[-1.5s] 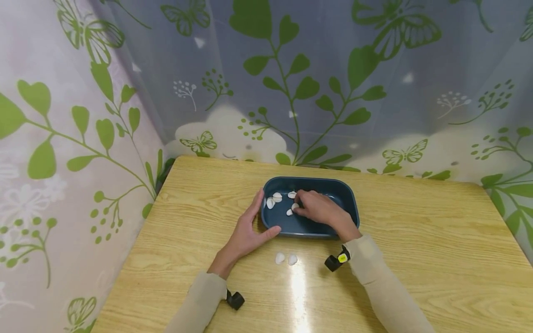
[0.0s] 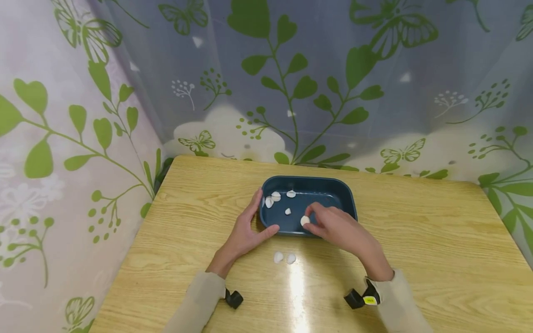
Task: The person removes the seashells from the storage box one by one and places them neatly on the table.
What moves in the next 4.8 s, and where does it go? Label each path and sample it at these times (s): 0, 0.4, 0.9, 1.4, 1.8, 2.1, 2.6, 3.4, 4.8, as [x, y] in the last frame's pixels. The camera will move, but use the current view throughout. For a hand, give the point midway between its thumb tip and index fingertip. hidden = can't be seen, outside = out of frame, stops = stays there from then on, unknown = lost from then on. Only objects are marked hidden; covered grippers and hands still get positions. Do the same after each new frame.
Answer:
off-white seashell: [305, 220] [307, 232] [305, 250] [304, 259] stops
right hand: [303, 220] [305, 231] [304, 247] [303, 255] [302, 255] [302, 255] [302, 254] [302, 222] [291, 198]

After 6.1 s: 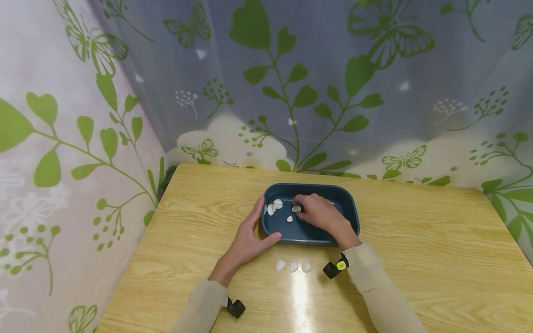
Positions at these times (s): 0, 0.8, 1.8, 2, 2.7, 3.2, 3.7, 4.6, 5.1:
white seashell: [297, 209] [302, 212] [303, 212] [304, 212] [305, 213] [305, 213] [305, 214] [310, 216] [317, 227]
right hand: [292, 208] [301, 209] [303, 210] [303, 211] [305, 211] [305, 211] [305, 212] [311, 214] [317, 225]

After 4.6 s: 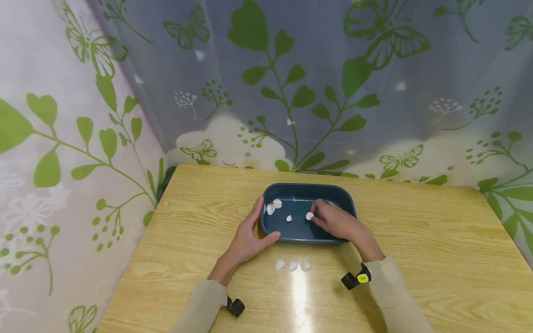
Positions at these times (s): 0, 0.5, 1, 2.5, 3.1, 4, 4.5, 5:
white seashell: [309, 216] [315, 226] [320, 254] [319, 266] stops
white seashell: [277, 202] [277, 202] [277, 202] [277, 202] [277, 202] [277, 202] [277, 203] [285, 209]
right hand: [309, 213] [315, 224] [320, 250] [320, 260] [310, 236] [283, 206] [279, 202] [284, 206]

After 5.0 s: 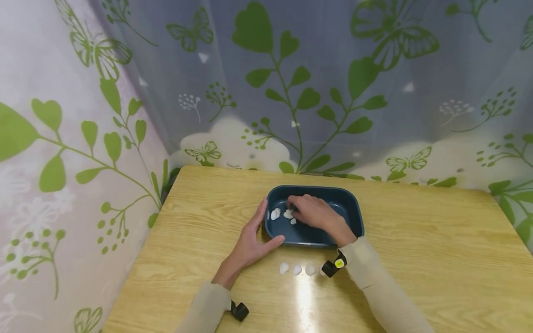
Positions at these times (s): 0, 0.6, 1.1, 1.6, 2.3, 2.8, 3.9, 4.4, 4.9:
white seashell: [289, 212] [291, 213] [292, 216] [299, 213] [300, 217] [302, 220] [305, 222] [307, 225] [310, 230]
right hand: [288, 209] [290, 210] [291, 215] [298, 213] [300, 215] [301, 218] [306, 220] [307, 224] [309, 227]

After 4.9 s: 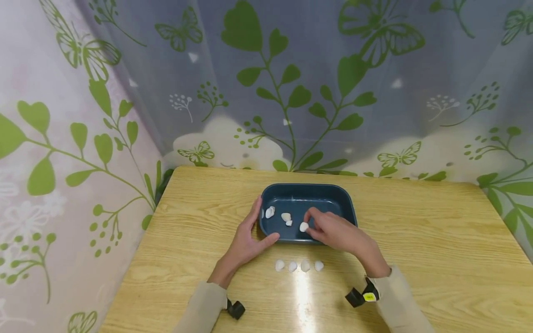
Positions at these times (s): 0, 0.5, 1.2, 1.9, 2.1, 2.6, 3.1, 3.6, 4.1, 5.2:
white seashell: [304, 227] [304, 229] [302, 236] [293, 253] [292, 260] [281, 276] [277, 286] stops
right hand: [303, 225] [303, 227] [302, 233] [294, 249] [292, 255] [283, 269] [278, 277] [281, 272] [292, 237] [291, 217]

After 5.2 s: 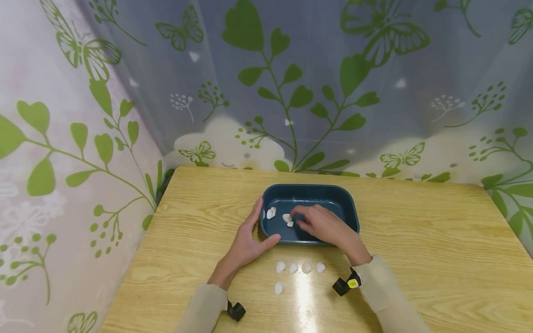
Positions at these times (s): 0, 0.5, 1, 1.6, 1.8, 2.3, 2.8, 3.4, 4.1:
cream-white seashell: [287, 217] [290, 216] [296, 216] [297, 222] [298, 222] [299, 223] [302, 221] [299, 223] [300, 241]
right hand: [292, 218] [291, 215] [296, 214] [295, 220] [296, 221] [296, 222] [300, 221] [297, 221] [299, 240]

